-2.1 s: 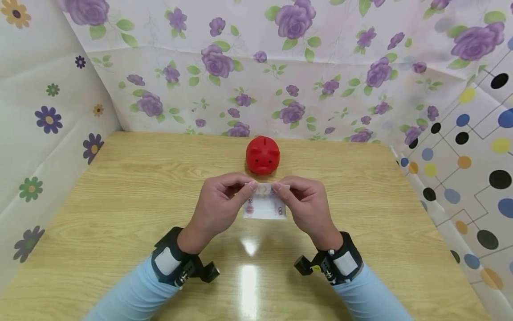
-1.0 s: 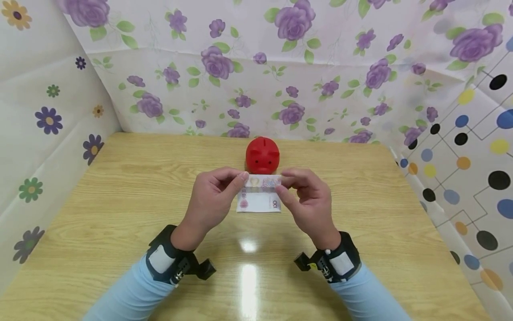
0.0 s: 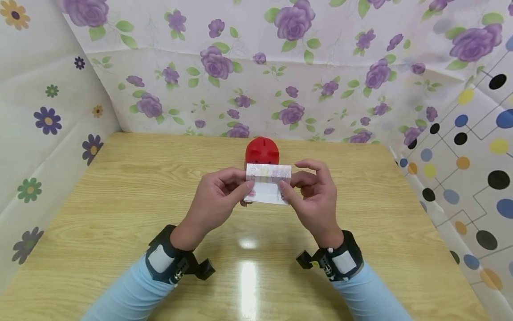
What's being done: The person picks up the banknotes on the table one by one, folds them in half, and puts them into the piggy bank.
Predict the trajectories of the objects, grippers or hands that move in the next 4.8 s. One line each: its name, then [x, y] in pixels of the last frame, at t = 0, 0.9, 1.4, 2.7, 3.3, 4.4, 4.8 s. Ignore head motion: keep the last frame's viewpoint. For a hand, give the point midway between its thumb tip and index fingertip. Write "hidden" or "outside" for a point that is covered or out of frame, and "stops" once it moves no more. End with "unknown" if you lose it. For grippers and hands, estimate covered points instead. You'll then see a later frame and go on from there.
pink and white banknote: [268, 184] [269, 184] [265, 194] [266, 199] [266, 197] [264, 187] [271, 188]
left hand: [251, 183] [247, 182] [248, 186] [258, 194] [256, 192] [266, 200] [253, 185]
right hand: [284, 175] [283, 182] [279, 187] [268, 194] [272, 187] [258, 188] [273, 183]

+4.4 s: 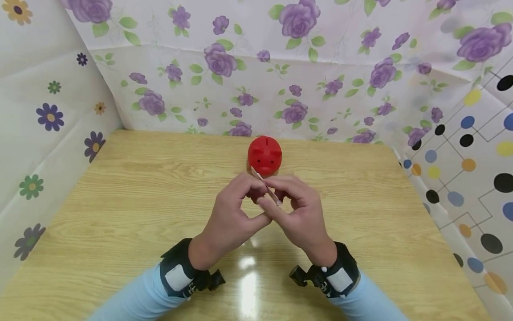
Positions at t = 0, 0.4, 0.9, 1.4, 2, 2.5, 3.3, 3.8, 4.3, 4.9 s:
pink and white banknote: [267, 187] [275, 187] [270, 199] [270, 196] [269, 192] [269, 189] [268, 181] [268, 185] [271, 194] [273, 195]
left hand: [269, 200] [256, 184] [264, 199] [259, 193] [256, 187] [253, 183] [257, 183] [258, 186] [263, 193] [263, 193]
right hand: [261, 188] [276, 183] [267, 196] [273, 191] [279, 187] [281, 183] [275, 185] [275, 187] [270, 194] [271, 194]

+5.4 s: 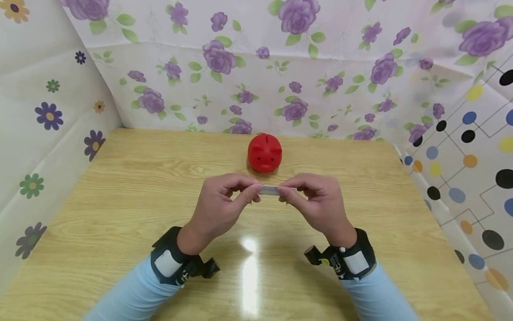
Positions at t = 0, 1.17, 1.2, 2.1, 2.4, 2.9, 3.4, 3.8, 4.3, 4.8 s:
pink and white banknote: [270, 190] [273, 193] [273, 193] [268, 183] [267, 180] [280, 162] [282, 132] [278, 132] [275, 136] [268, 138]
left hand: [259, 190] [265, 196] [265, 196] [256, 186] [254, 183] [251, 164] [265, 144] [265, 147] stops
right hand: [275, 192] [268, 193] [268, 193] [278, 183] [281, 181] [287, 162] [281, 131] [277, 130] [271, 133] [263, 134]

